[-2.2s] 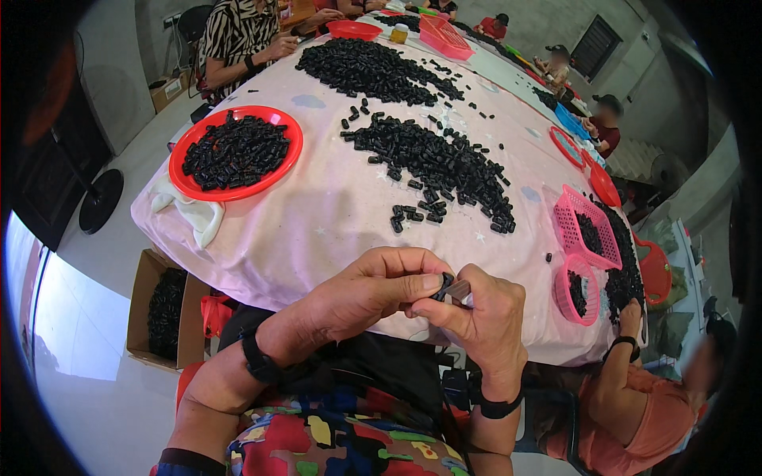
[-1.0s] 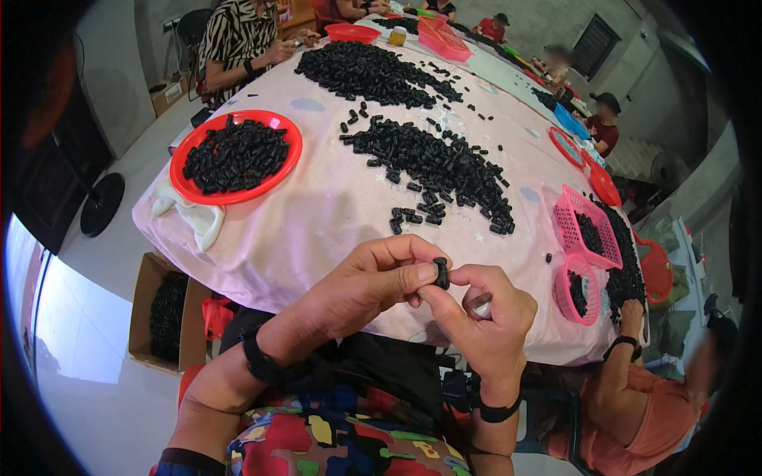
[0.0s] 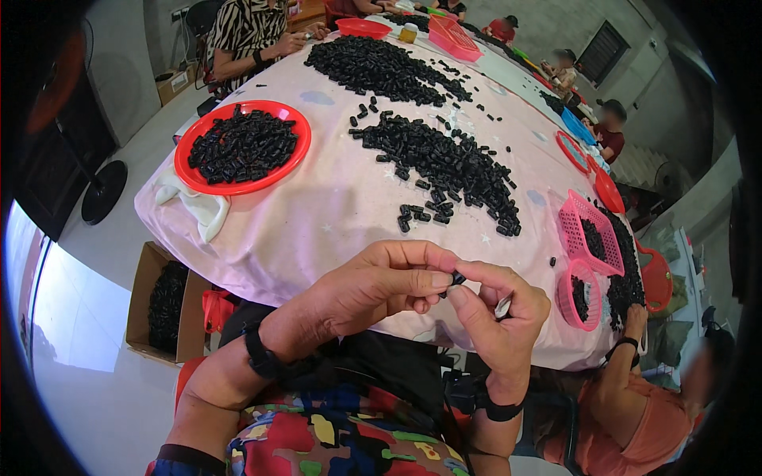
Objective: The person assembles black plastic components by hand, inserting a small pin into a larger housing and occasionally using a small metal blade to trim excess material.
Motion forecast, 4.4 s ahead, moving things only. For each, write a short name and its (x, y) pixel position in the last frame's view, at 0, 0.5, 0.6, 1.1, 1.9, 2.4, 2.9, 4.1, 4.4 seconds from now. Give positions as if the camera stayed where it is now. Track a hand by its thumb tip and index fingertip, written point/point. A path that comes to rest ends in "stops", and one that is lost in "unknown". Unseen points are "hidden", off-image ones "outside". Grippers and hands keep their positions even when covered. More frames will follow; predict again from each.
small metal trimming blade: (502, 307) (491, 304) (475, 290) (473, 287) (469, 288) (467, 288) (466, 290) (462, 289) (459, 287)
right hand: (456, 292)/(463, 265) (436, 299)/(476, 293) (423, 304)/(468, 291) (420, 300)/(474, 291) (418, 303)/(471, 292) (417, 302)/(468, 291) (413, 304)/(459, 289) (417, 300)/(462, 290) (417, 298)/(459, 284)

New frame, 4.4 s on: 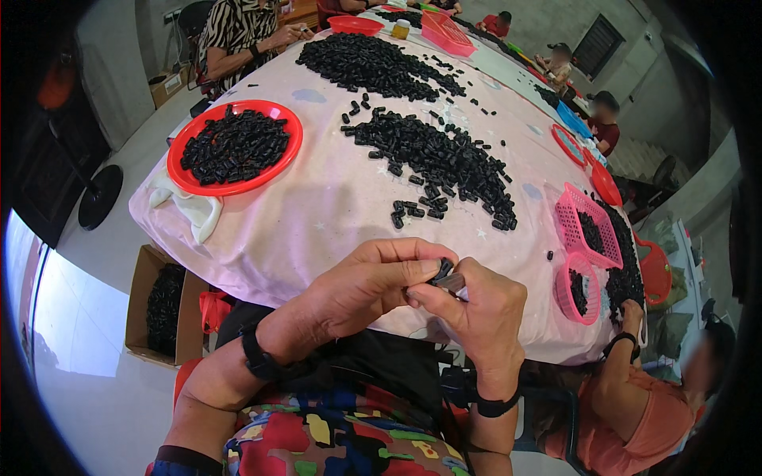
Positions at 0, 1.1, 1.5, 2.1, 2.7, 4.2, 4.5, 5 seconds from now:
small metal trimming blade: (454, 283) (476, 284) (466, 276) (463, 279) (462, 278) (464, 278) (459, 278) (466, 280)
right hand: (410, 296)/(454, 280) (434, 286)/(460, 276) (417, 292)/(463, 279) stops

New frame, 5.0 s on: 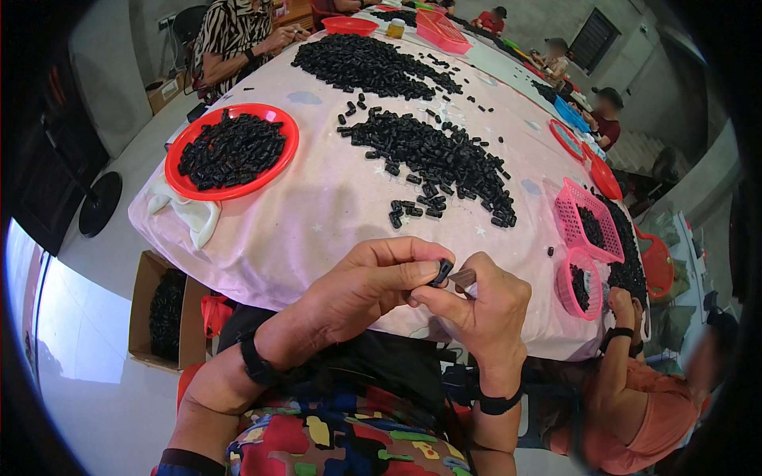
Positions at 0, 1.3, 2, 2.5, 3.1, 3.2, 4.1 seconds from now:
small metal trimming blade: (464, 278) (482, 282) (487, 289) (490, 298) (474, 320) (472, 320) (468, 284)
right hand: (413, 294)/(461, 284) (450, 275)/(461, 253) (450, 278)/(455, 258) (446, 282)/(460, 265) (442, 285)/(452, 263) (442, 285)/(450, 265) (412, 301)/(457, 284)

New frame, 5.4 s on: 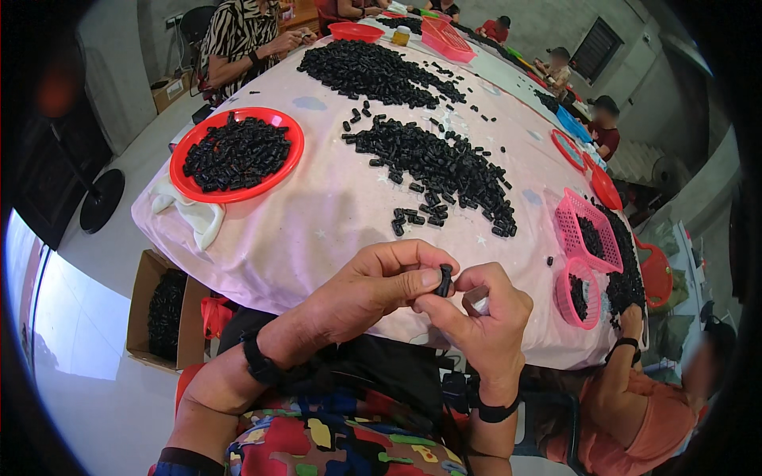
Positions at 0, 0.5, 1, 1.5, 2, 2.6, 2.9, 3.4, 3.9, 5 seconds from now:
small metal trimming blade: (476, 296) (497, 312) (496, 313) (492, 311) (467, 289) stops
right hand: (419, 305)/(461, 289) (457, 291)/(470, 272) (453, 295)/(466, 263) (441, 297)/(464, 275) (414, 310)/(463, 290) stops

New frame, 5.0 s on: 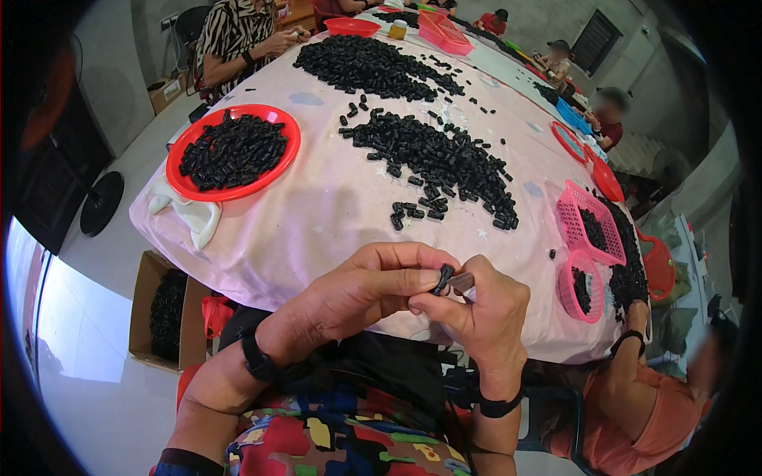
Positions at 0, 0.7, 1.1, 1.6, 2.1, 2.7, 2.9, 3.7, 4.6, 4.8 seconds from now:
small metal trimming blade: (462, 282) (459, 283) (457, 283) (486, 290) (482, 294) (505, 301) (505, 301) (470, 284) (463, 281) (462, 280)

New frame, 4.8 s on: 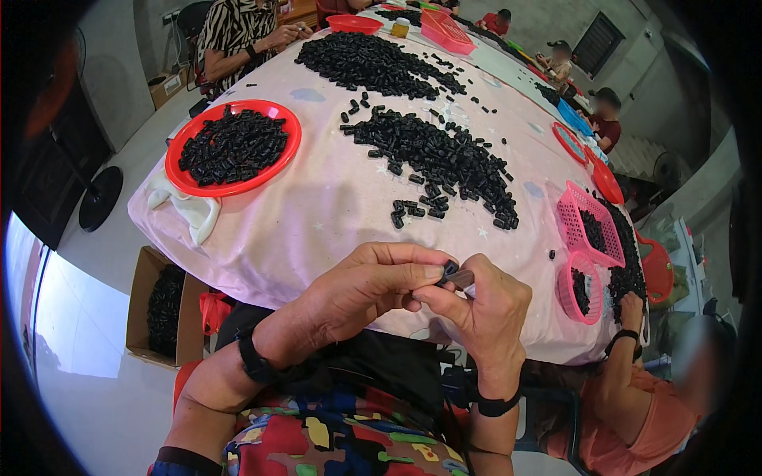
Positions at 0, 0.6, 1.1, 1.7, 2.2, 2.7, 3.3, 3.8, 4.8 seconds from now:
small metal trimming blade: (463, 280) (458, 284) (463, 279) (463, 279) (464, 278) (462, 279) (486, 290) (493, 299) (478, 317)
left hand: (429, 271)/(445, 264) (427, 269)/(443, 261) (429, 270)/(446, 264) (429, 271)/(446, 264) (429, 269)/(446, 263) (429, 269)/(445, 263) (427, 258)/(439, 260) stops
right hand: (414, 295)/(465, 289) (410, 297)/(462, 291) (415, 298)/(467, 287) (414, 296)/(466, 288) (415, 296)/(467, 289) (414, 296)/(466, 288) (447, 283)/(454, 261) (450, 283)/(461, 258) (434, 282)/(452, 270)

